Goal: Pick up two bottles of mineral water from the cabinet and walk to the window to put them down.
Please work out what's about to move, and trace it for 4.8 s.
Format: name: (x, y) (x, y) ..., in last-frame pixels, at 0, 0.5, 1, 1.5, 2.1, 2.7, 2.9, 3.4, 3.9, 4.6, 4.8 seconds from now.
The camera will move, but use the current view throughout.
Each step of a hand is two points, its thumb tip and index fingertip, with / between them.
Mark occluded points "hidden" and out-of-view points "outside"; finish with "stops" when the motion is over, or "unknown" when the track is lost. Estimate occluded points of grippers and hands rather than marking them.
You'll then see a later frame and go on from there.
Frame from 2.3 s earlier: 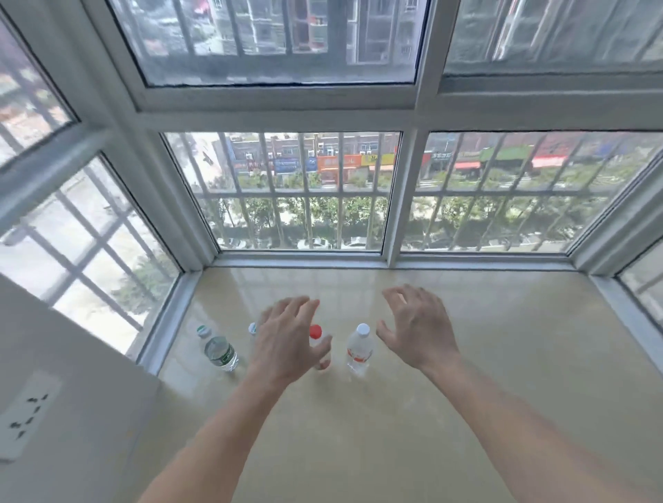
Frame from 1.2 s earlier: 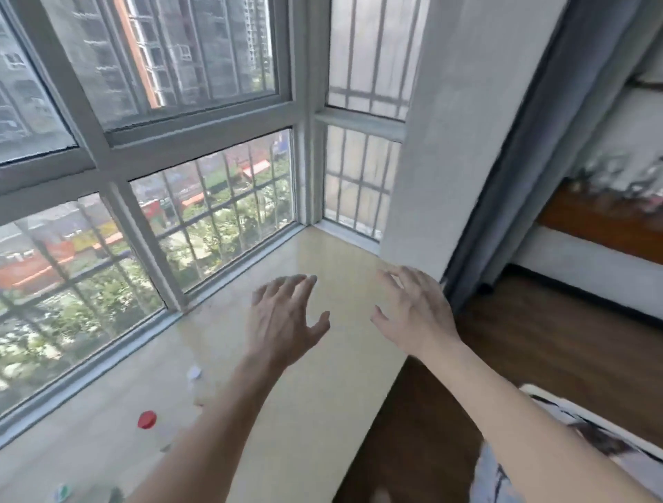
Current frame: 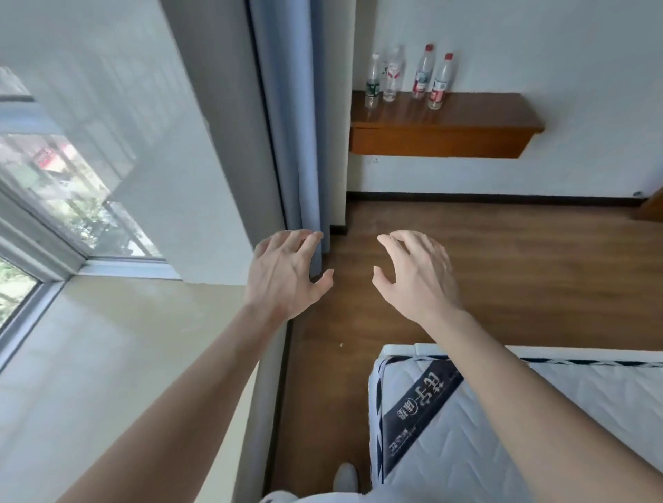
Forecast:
red-capped water bottle: (423, 73) (423, 73) (423, 73) (423, 73) (423, 73) (423, 73) (423, 73) (423, 73) (425, 72) (440, 51) (440, 45)
red-capped water bottle: (440, 82) (440, 82) (440, 82) (440, 82) (440, 82) (440, 82) (440, 82) (440, 82) (444, 81) (470, 44) (469, 40)
left hand: (329, 272)/(314, 238) (365, 189)/(355, 169) (389, 125)/(385, 111) (429, 102)/(425, 91) (462, 73)/(457, 64) (446, 71)/(437, 65) (436, 71)/(427, 65) (429, 69)/(411, 64) (434, 71)/(421, 65) (451, 48)/(440, 44) (451, 42)/(438, 38)
right hand: (383, 271)/(387, 247) (403, 197)/(409, 182) (412, 139)/(421, 129) (444, 113)/(454, 103) (481, 76)/(487, 70) (466, 69)/(470, 63) (454, 72)/(459, 67) (432, 83)/(443, 78) (435, 81)/(444, 78) (462, 38)/(471, 40) (461, 34)/(469, 36)

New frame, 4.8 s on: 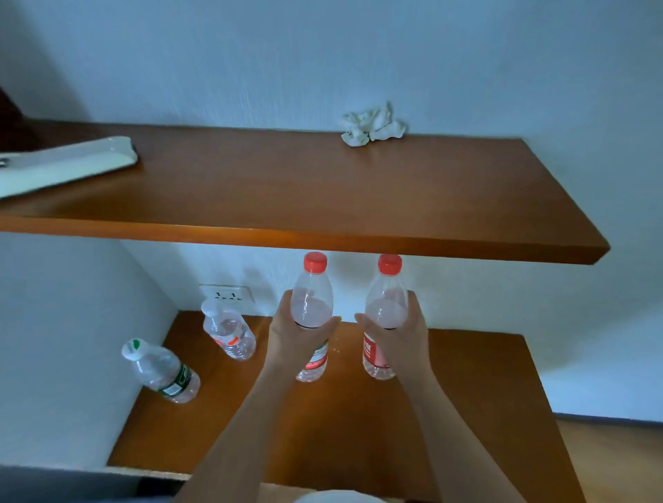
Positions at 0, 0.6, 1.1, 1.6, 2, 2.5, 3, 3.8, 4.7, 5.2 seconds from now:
red-capped water bottle: (312, 315) outside outside hidden hidden hidden hidden hidden hidden hidden
red-capped water bottle: (384, 316) (247, 427) outside hidden hidden hidden hidden hidden hidden hidden
left hand: (336, 320)/(309, 294) (200, 484)/(134, 485) unknown
right hand: (357, 315)/(389, 292) (216, 464)/(225, 383) outside unknown

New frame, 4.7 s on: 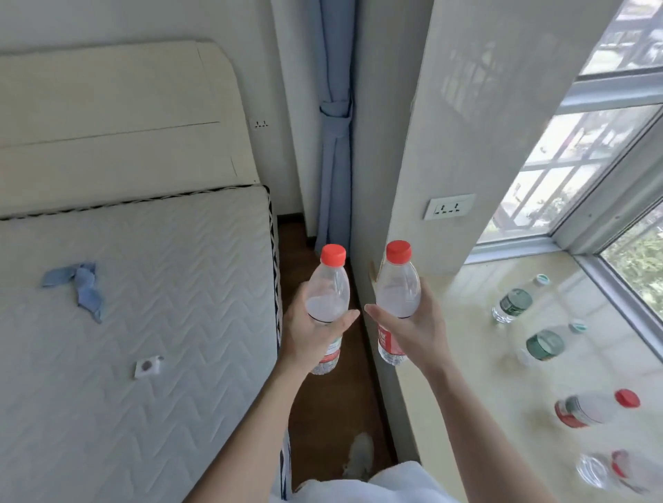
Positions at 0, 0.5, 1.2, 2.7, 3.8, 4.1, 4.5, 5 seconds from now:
red-capped water bottle: (327, 308) (405, 219) (498, 226) (486, 299) stops
red-capped water bottle: (397, 302) (458, 216) (559, 268) (515, 343) (499, 341) stops
left hand: (358, 313)/(329, 282) (424, 234)/(409, 213) (502, 256)/(507, 237) (479, 321)/(492, 300) (462, 320)/(476, 300) (464, 291)/(489, 269) (539, 236)/(559, 215) outside
right hand: (368, 307)/(392, 280) (432, 228)/(456, 219) (526, 275)/(565, 286) (489, 343)/(520, 352) (467, 349)/(500, 355) (501, 370)/(535, 360) (594, 320)/(629, 306) outside

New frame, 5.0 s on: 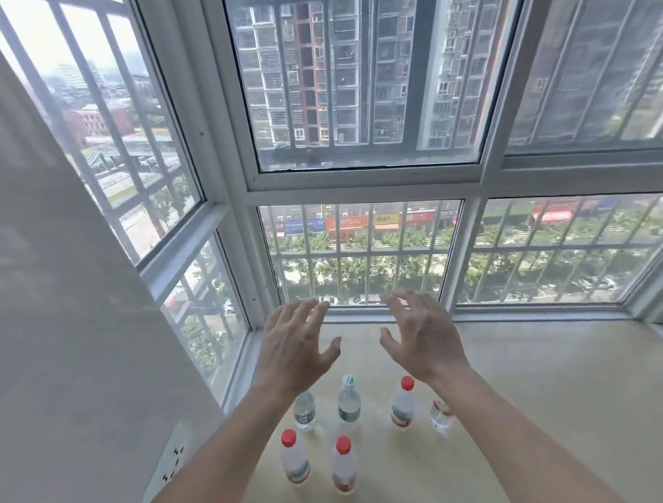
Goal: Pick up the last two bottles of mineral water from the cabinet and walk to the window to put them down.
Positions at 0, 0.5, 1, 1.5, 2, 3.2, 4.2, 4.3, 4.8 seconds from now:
left hand: (340, 337)/(325, 304) (491, 410)/(484, 358) outside outside unknown
right hand: (384, 334)/(387, 304) (553, 439)/(575, 400) outside unknown

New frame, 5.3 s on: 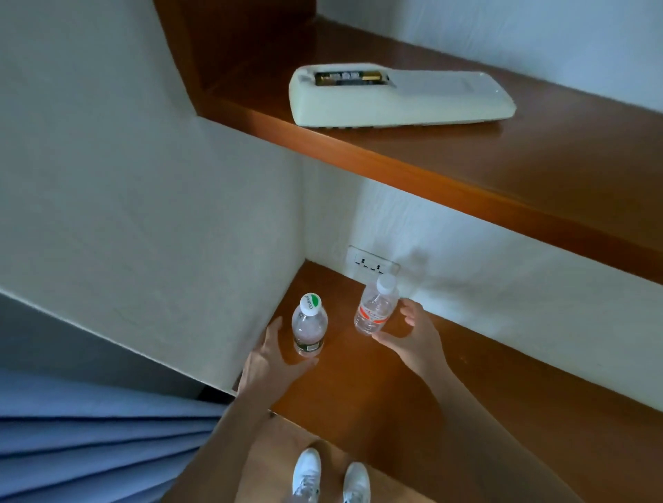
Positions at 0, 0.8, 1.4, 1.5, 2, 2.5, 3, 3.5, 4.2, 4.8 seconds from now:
green-label water bottle: (309, 326) (313, 307) (311, 315) (298, 327) outside hidden hidden hidden hidden hidden
white-capped red-label water bottle: (376, 305) (380, 296) (400, 308) (393, 309) (249, 449) outside hidden hidden hidden hidden
left hand: (318, 360)/(280, 319) (338, 318)/(302, 287) (352, 321)/(313, 291) (341, 327)/(299, 299) outside unknown
right hand: (369, 336)/(398, 303) (355, 304)/(377, 283) (373, 313)/(403, 278) (365, 319)/(394, 282) outside/(224, 431) outside unknown

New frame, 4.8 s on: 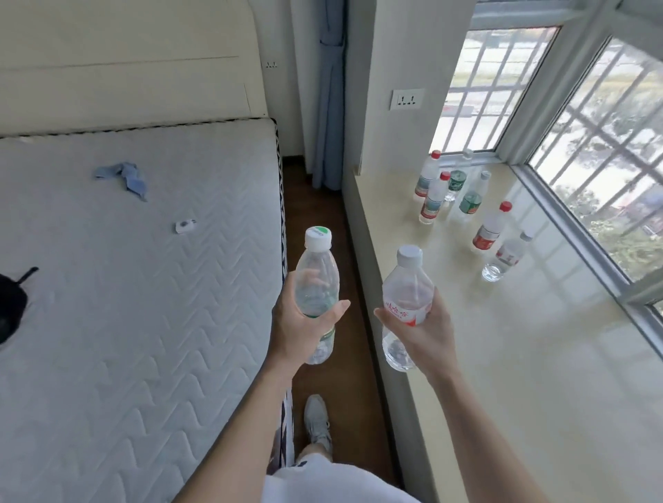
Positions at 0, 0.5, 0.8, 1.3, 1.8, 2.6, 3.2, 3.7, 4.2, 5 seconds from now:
green-label water bottle: (316, 295) (294, 174) (309, 148) (377, 99) (455, 114) (466, 203) (462, 226) (455, 232) stops
white-capped red-label water bottle: (406, 307) (363, 197) (367, 165) (419, 111) (496, 147) (484, 242) (480, 252) (474, 262) (474, 258) (476, 269)
left hand: (348, 304)/(321, 278) (316, 185)/(297, 157) (329, 157)/(314, 135) (391, 106)/(381, 93) (461, 127)/(465, 111) (463, 210)/(467, 207) (457, 238)/(468, 225) (449, 242)/(458, 233) (448, 239)/(463, 224) (443, 243)/(457, 233)
right hand: (377, 314)/(404, 291) (340, 198)/(363, 189) (346, 168)/(365, 158) (402, 113)/(420, 104) (476, 140)/(500, 147) (468, 234)/(487, 239) (465, 239)/(486, 253) (455, 252)/(473, 261) (453, 248)/(480, 263) (450, 262)/(470, 268)

